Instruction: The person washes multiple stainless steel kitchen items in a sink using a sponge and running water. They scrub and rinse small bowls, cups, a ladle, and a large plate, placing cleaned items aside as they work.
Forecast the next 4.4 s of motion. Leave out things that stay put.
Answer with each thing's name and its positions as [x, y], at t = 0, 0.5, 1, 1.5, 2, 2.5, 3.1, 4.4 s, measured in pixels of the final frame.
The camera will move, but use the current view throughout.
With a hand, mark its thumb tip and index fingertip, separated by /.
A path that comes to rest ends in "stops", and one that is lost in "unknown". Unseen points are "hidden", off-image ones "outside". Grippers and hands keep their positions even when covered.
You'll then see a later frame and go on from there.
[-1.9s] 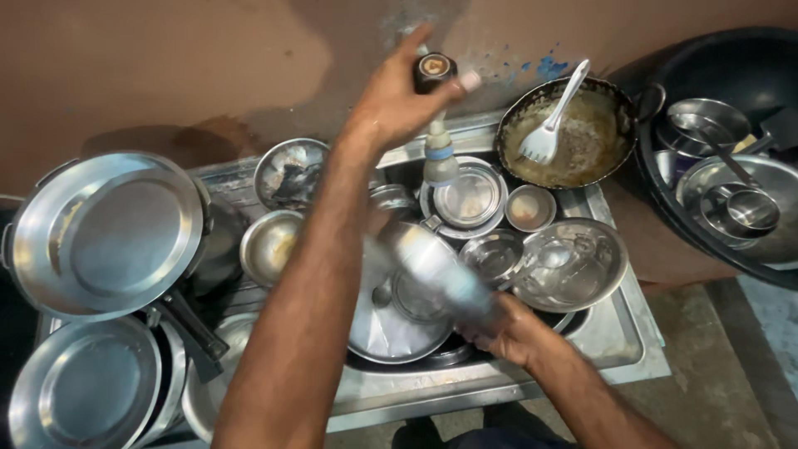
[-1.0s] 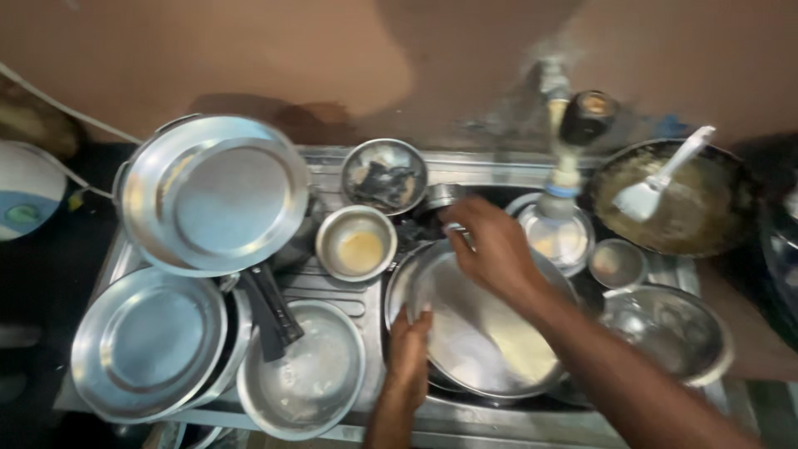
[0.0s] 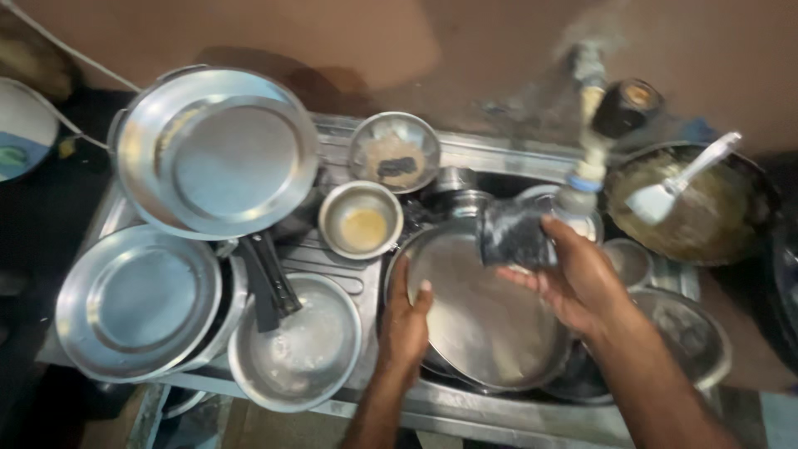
large round steel plate with raised rim: [484, 306] [507, 245] [487, 283] [492, 284] [507, 296] [518, 278] [541, 292] [495, 302]
dark scouring pad: [515, 237] [516, 283] [528, 263] [479, 302] [556, 257] [498, 238] [466, 251] [525, 271]
left hand: [429, 283]/[405, 254] [479, 271]/[493, 172] [444, 248]/[430, 191] [413, 266]/[409, 236] [451, 266]/[441, 230] [443, 255]/[429, 223] [468, 269]/[459, 235] [448, 260]/[442, 234]
right hand: [547, 220]/[519, 224] [547, 302]/[540, 285] [555, 297]/[565, 270] [503, 340]/[476, 328] [572, 303]/[560, 280] [519, 271]/[515, 244] [474, 240]/[469, 242] [549, 290]/[538, 270]

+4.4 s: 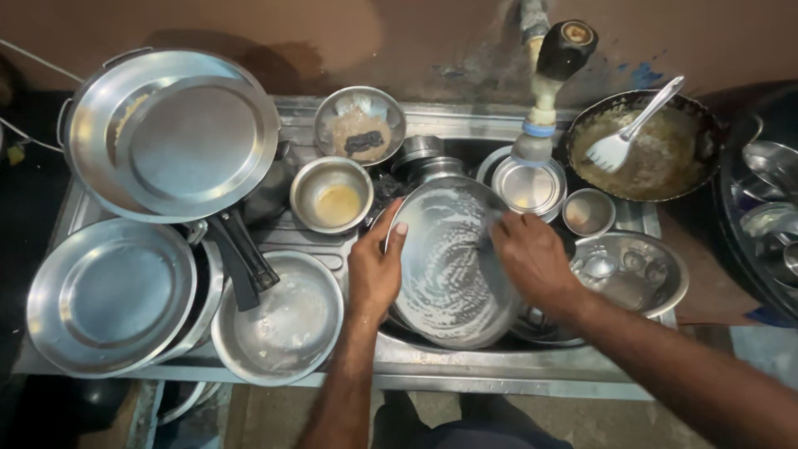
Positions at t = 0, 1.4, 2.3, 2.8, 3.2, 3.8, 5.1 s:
large round steel plate with raised rim: [454, 262] [451, 245] [505, 264] [506, 244] [444, 246] [453, 251] [450, 240]
dark scouring pad: [491, 237] [483, 285] [499, 225] [440, 218] [449, 302] [459, 313] [455, 153]
left hand: [406, 225]/[401, 202] [392, 218]/[384, 193] [433, 234]/[424, 208] [428, 234]/[417, 206] [376, 215]/[373, 198] [376, 226]/[372, 212] [339, 222]/[400, 251]
right hand: [508, 249]/[497, 231] [512, 302]/[497, 282] [515, 219]/[504, 192] [441, 212]/[441, 201] [481, 322]/[452, 315] [465, 345]/[463, 315] [458, 201]/[436, 166]

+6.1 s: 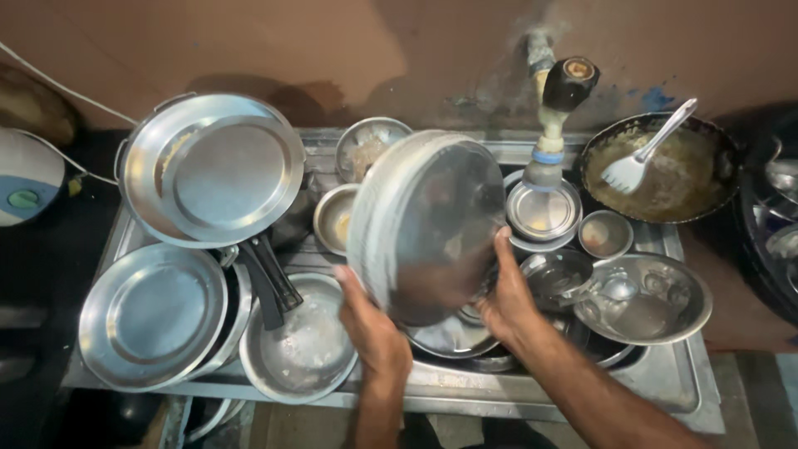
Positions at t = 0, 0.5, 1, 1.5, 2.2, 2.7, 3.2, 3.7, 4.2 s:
large round steel plate with raised rim: [428, 228] [471, 283] [466, 273] [458, 262] [466, 276] [463, 278] [442, 213] [438, 240] [450, 255]
dark scouring pad: [495, 196] [507, 201] [505, 196] [418, 268] [495, 208] [507, 261] [517, 307] [454, 278] [500, 237]
left hand: [341, 275]/[373, 251] [404, 238]/[420, 270] [380, 251]/[413, 258] [372, 241]/[405, 244] [387, 246]/[424, 239] [401, 252]/[428, 264] [364, 221]/[397, 212] [355, 235]/[393, 214] [374, 243]/[409, 230]
right hand: [508, 237]/[481, 238] [516, 207]/[503, 194] [502, 204]/[500, 183] [425, 306]/[419, 254] [487, 227]/[494, 183] [524, 224]/[507, 227] [523, 288]/[513, 285] [451, 284]/[450, 231] [483, 260]/[490, 207]

